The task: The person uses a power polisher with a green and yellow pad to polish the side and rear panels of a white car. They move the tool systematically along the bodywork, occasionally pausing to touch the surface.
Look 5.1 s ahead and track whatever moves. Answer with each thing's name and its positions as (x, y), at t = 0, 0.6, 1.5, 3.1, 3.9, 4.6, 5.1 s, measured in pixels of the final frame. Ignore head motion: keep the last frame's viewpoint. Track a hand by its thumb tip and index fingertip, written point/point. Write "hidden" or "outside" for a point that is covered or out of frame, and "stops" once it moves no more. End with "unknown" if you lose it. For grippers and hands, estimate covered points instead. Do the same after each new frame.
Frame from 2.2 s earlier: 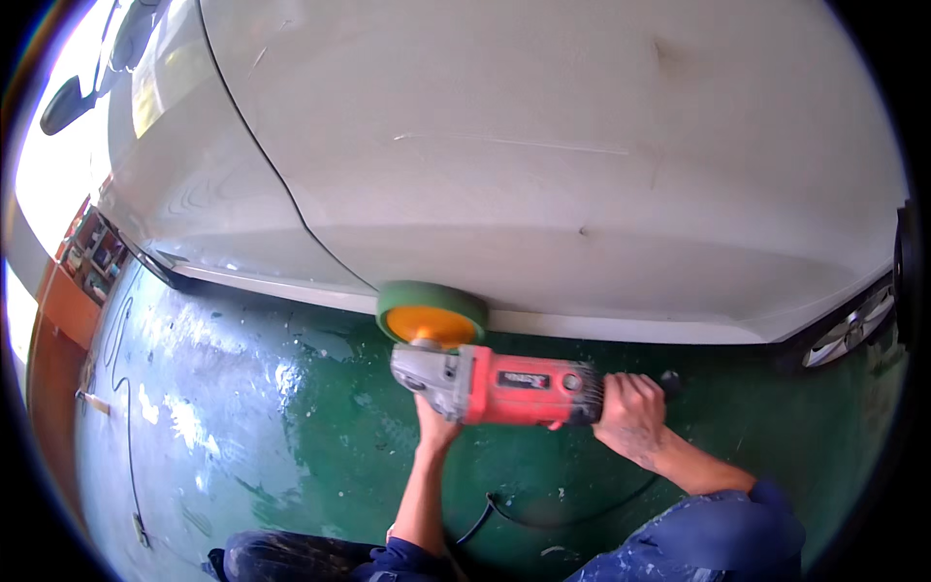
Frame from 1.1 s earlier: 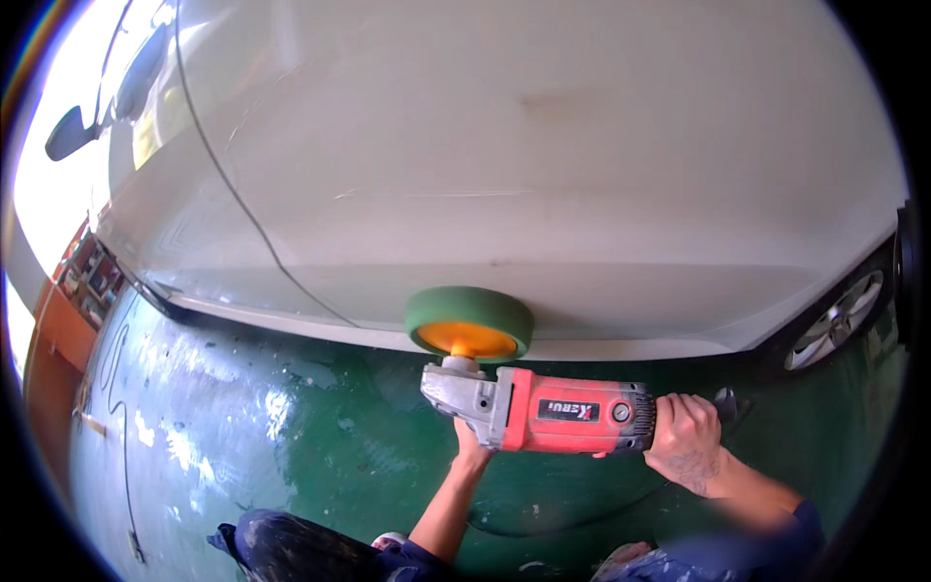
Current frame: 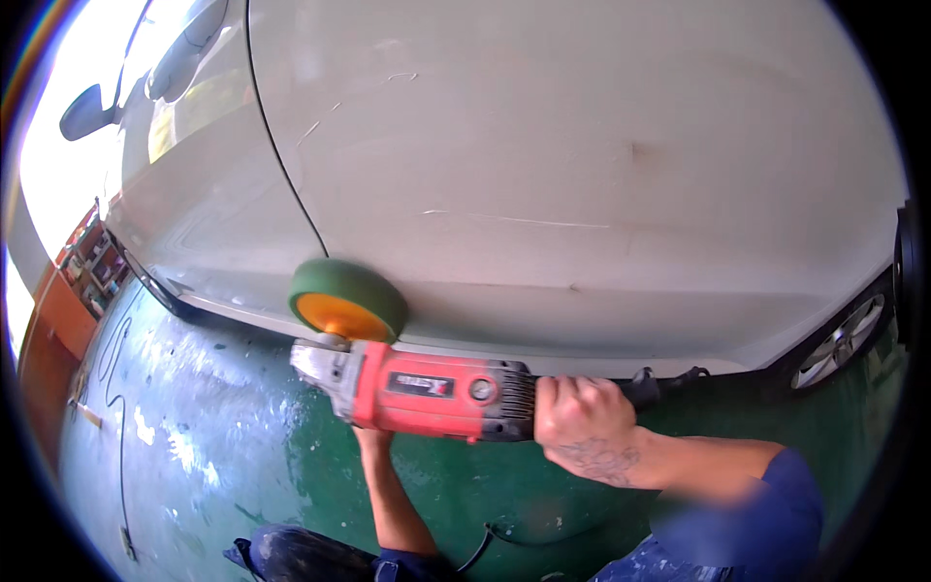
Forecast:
red power polisher with green and yellow pad: (393, 386) (588, 407) (465, 412) (588, 382) (631, 384) (508, 383) (510, 387)
left hand: (391, 393)/(376, 376) (568, 414)/(549, 387) (436, 449)/(433, 419) (568, 453)/(567, 436) (573, 428)/(591, 429) (420, 424)/(458, 397) (426, 425)/(454, 408)
right hand: (562, 412)/(561, 407) (705, 439)/(715, 429) (606, 440)/(616, 427) (551, 455)/(575, 432) (579, 439)/(602, 415) (555, 455)/(579, 426) (533, 452)/(565, 413)

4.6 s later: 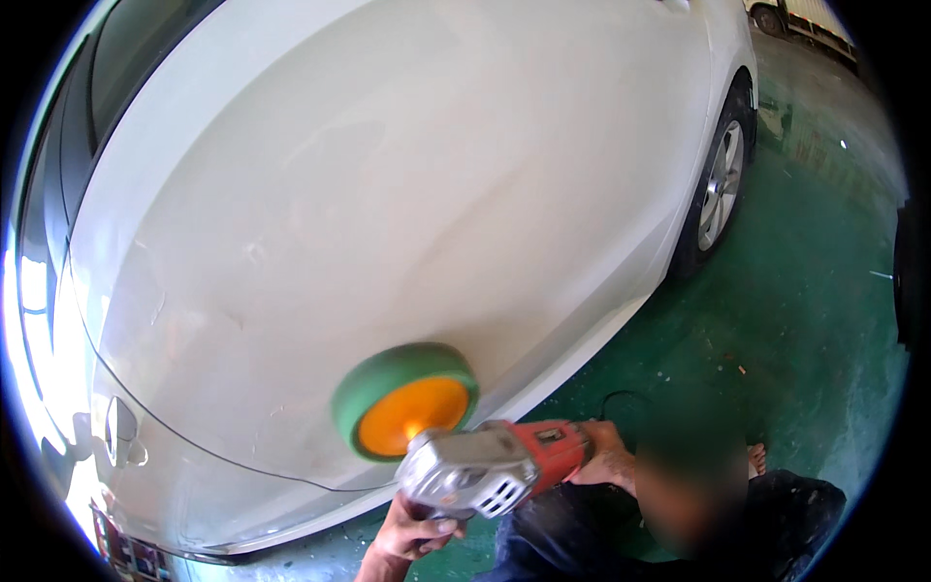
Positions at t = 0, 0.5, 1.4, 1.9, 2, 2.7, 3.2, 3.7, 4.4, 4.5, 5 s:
red power polisher with green and yellow pad: (480, 463) (484, 462) (511, 439) (439, 491) (468, 470) (433, 498) (471, 470) (468, 487) (538, 442) (515, 462) (608, 383)
left hand: (449, 528)/(458, 496) (452, 526)/(460, 504) (468, 507)/(481, 482) (394, 545)/(400, 496) (423, 530)/(422, 491) (400, 550)/(407, 509) (438, 540)/(440, 497) (444, 540)/(445, 498) (494, 501)/(501, 482) (480, 521)/(493, 500) (574, 435)/(579, 425)
right hand: (552, 469)/(551, 443) (540, 476)/(537, 440) (555, 454)/(556, 428) (522, 490)/(536, 456) (540, 472)/(550, 445) (522, 492)/(525, 452) (542, 477)/(539, 446) (544, 488)/(541, 458) (552, 472)/(551, 446) (547, 479)/(544, 454) (605, 430)/(608, 397)

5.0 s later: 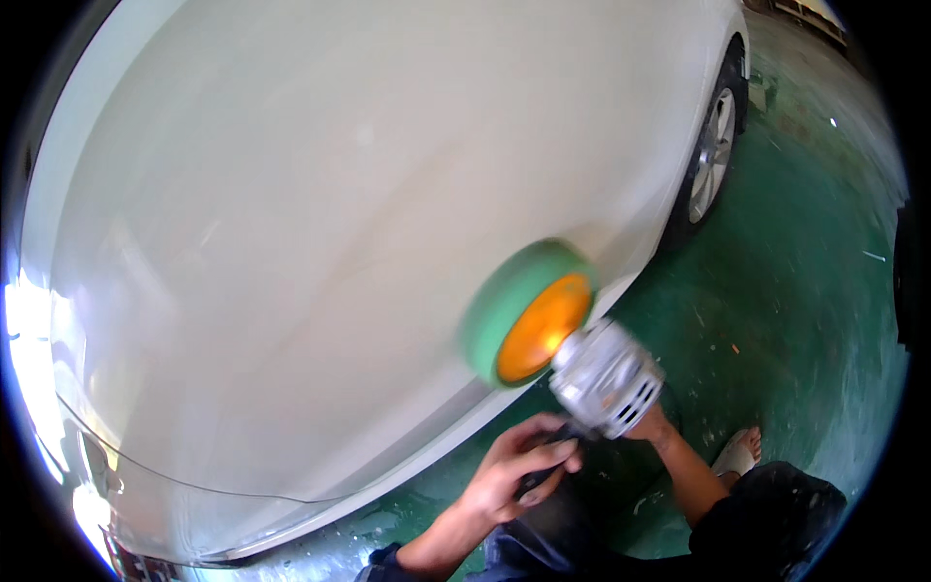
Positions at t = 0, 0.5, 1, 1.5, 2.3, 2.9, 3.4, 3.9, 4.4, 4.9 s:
red power polisher with green and yellow pad: (601, 375) (524, 471) (401, 536) (460, 501) (426, 490) (319, 533) (380, 482) (462, 419) (341, 511) (314, 533)
left hand: (564, 446)/(569, 430) (482, 532)/(469, 506) (386, 551)/(372, 544) (416, 534)/(397, 531) (371, 534)/(349, 531) (305, 547)/(286, 543) (360, 529)/(334, 522) (416, 510)/(389, 490) (315, 544)/(299, 539) (317, 575)/(305, 577)
right hand: (597, 421)/(600, 386) (561, 454)/(547, 440) (464, 529)/(484, 502) (512, 494)/(535, 467) (482, 499)/(471, 456) (435, 543)/(439, 520) (488, 504)/(493, 469) (541, 447)/(546, 413) (454, 526)/(445, 489) (450, 542)/(440, 515)

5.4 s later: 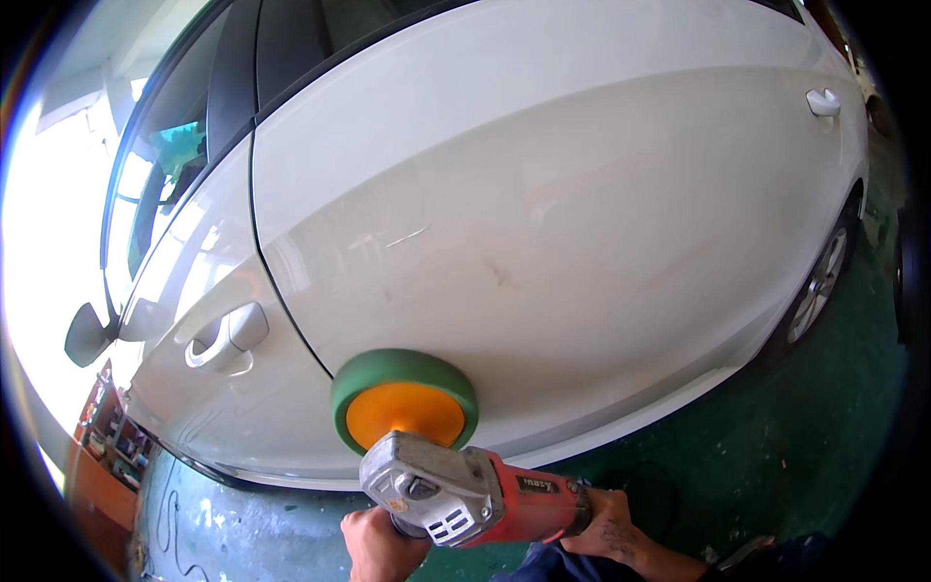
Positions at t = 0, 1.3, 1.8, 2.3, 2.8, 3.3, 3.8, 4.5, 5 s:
red power polisher with green and yellow pad: (458, 487) (612, 378) (378, 441) (466, 381) (451, 395) (411, 447) (458, 473) (435, 349) (493, 427)
left hand: (421, 531)/(408, 537) (539, 452)/(528, 439) (350, 470)/(328, 466) (387, 439)/(360, 402) (376, 453)/(352, 427) (377, 499)/(354, 481) (438, 536)/(409, 507) (374, 415)/(347, 400) (441, 484)/(413, 472)
right hand: (548, 527)/(555, 505) (639, 480)/(653, 437) (543, 515)/(556, 487) (590, 508)/(607, 475) (593, 499)/(607, 464) (593, 532)/(599, 488) (619, 535)/(626, 495) (649, 472)/(662, 425) (610, 487)/(615, 446)

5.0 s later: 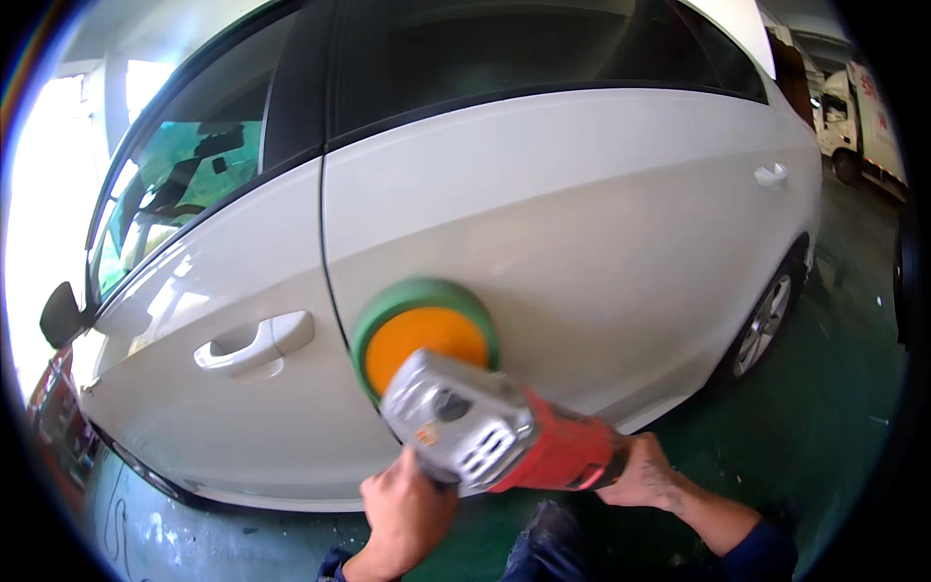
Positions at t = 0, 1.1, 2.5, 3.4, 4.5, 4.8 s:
red power polisher with green and yellow pad: (487, 425) (585, 408) (526, 456) (644, 396) (503, 490) (527, 479)
left hand: (445, 473)/(423, 461) (551, 455)/(540, 446) (500, 523)/(495, 528) (616, 446)/(619, 435) (469, 534)/(465, 497) (482, 544)/(477, 493)
right hand: (585, 478)/(586, 443) (599, 471)/(606, 452) (580, 481)/(594, 461) (628, 456)/(646, 433) (571, 494)/(597, 476) (596, 484)/(622, 467)

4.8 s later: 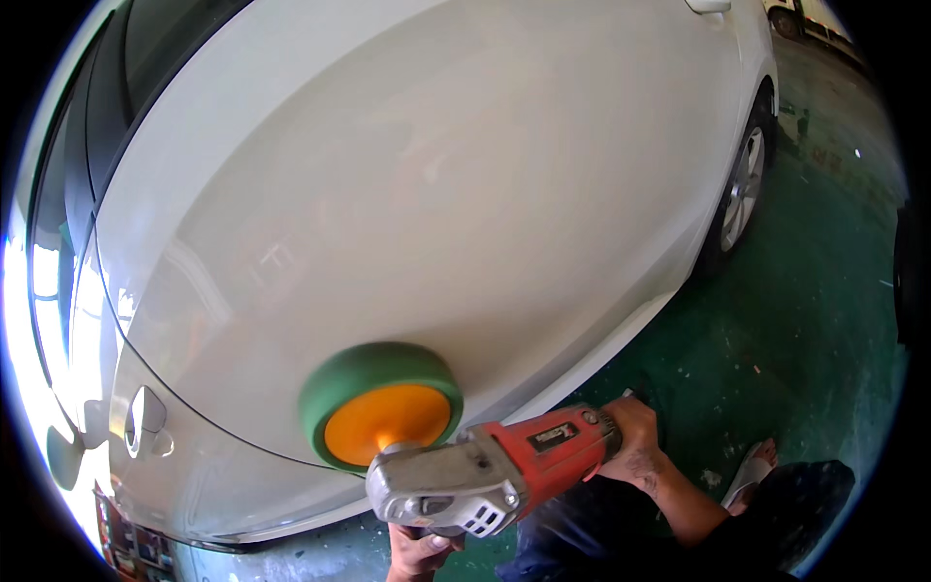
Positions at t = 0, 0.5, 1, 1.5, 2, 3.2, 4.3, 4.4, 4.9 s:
red power polisher with green and yellow pad: (477, 470) (490, 471) (480, 462) (494, 445) (519, 448) (503, 486) (695, 276) (696, 256) (679, 193)
left hand: (439, 562)/(426, 495) (461, 559)/(462, 515) (449, 554)/(443, 502) (475, 513)/(478, 487) (493, 519)/(477, 503) (495, 513)/(488, 502) (693, 313)/(702, 320) (689, 304)/(702, 306) (668, 235)/(688, 239)
right hand: (571, 450)/(599, 425) (586, 449)/(607, 425) (565, 454)/(590, 427) (581, 439)/(608, 415) (569, 447)/(582, 425) (564, 465)/(578, 453) (649, 377)/(658, 367) (656, 361)/(665, 350) (688, 297)/(692, 287)

